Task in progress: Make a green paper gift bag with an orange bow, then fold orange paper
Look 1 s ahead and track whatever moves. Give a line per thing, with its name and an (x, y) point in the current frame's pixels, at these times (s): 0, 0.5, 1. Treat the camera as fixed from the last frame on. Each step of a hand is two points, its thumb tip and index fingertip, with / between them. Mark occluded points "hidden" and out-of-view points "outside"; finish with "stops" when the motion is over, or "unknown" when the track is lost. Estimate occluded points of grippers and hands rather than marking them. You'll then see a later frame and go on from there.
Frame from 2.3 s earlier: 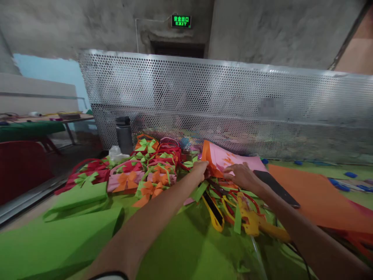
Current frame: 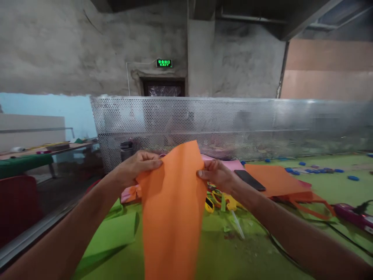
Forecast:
orange paper sheet: (173, 208) (176, 186) (174, 188)
left hand: (163, 164)/(154, 170) (143, 159)/(143, 159) (139, 158)/(137, 158)
right hand: (196, 173)/(192, 174) (194, 173)/(201, 176) (196, 177)/(199, 182)

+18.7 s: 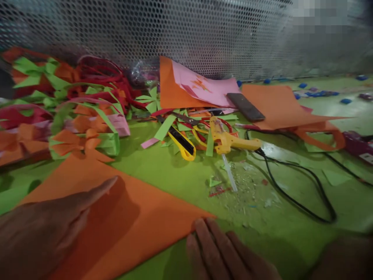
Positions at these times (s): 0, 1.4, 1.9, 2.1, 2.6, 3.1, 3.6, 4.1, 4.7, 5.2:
orange paper sheet: (111, 222) (67, 245) (45, 251) (34, 257) (30, 258) (36, 254) (57, 238) (27, 258) (40, 254) (49, 261)
right hand: (194, 265)/(186, 238) outside/(191, 240) outside/(192, 242) outside/(178, 236) outside/(162, 236) outside/(210, 221) outside/(214, 218) (121, 232)/(113, 204) (114, 211)/(108, 190) (144, 214)/(119, 194)

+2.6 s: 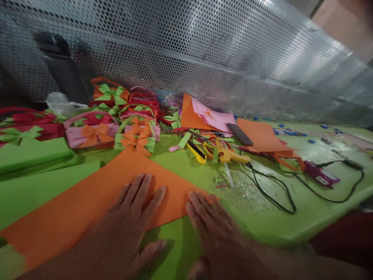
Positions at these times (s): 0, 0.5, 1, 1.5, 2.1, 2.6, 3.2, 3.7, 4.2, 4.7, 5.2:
orange paper sheet: (114, 201) (115, 200) (126, 194) (112, 200) (117, 200) (123, 205) (128, 207) (128, 210) (128, 204) (137, 204) (137, 202)
left hand: (161, 242)/(164, 193) (160, 246)/(166, 194) (159, 248)/(170, 198) (164, 258)/(169, 198) (165, 257)/(170, 197) (173, 271)/(176, 201) (160, 254)/(169, 218) outside/(90, 247) (147, 250)/(166, 218) (159, 240)/(179, 218) (161, 241)/(180, 219)
right hand: (187, 244)/(187, 206) (217, 243)/(218, 200) (222, 241)/(221, 199) (162, 199)/(152, 184) (158, 184)/(149, 174) (174, 192)/(156, 177) (177, 190)/(157, 177) (175, 191)/(156, 178) (174, 193)/(156, 177) (159, 168)/(155, 155) (145, 165)/(149, 161)

